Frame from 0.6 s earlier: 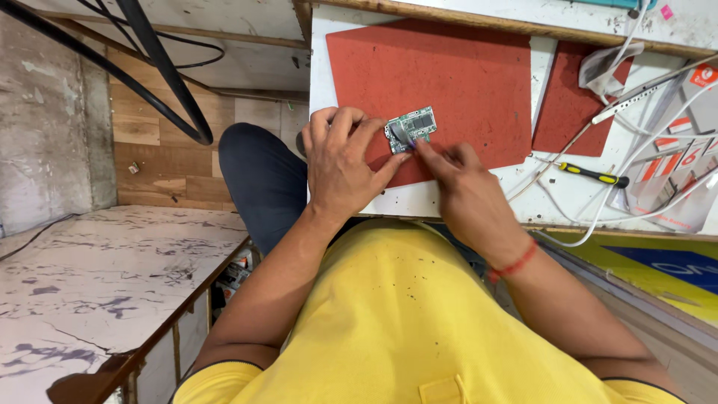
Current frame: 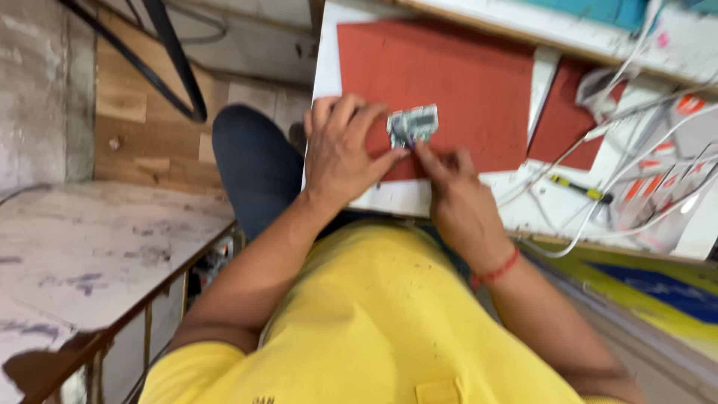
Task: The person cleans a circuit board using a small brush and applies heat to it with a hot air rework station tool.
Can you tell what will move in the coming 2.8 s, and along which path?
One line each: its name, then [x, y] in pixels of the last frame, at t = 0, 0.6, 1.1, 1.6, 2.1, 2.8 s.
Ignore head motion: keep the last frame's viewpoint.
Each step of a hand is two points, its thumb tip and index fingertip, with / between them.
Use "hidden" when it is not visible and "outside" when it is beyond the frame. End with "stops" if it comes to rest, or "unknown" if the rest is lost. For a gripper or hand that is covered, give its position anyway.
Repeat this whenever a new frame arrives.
small green circuit board: [413, 126] [405, 131] [409, 126] [408, 130] [415, 111] [420, 102]
small purple-handled brush: [406, 136] [421, 123] [444, 135] [416, 112] [429, 96] [440, 82]
left hand: [401, 155]/[382, 108] [397, 155]/[383, 121] [402, 155]/[386, 120] [401, 155]/[386, 122] [408, 136]/[393, 103] [407, 130]/[395, 91]
right hand: [441, 182]/[415, 138] [446, 179]/[423, 135] [472, 182]/[452, 136] [463, 165]/[436, 123] [460, 154]/[435, 114] [464, 145]/[438, 103]

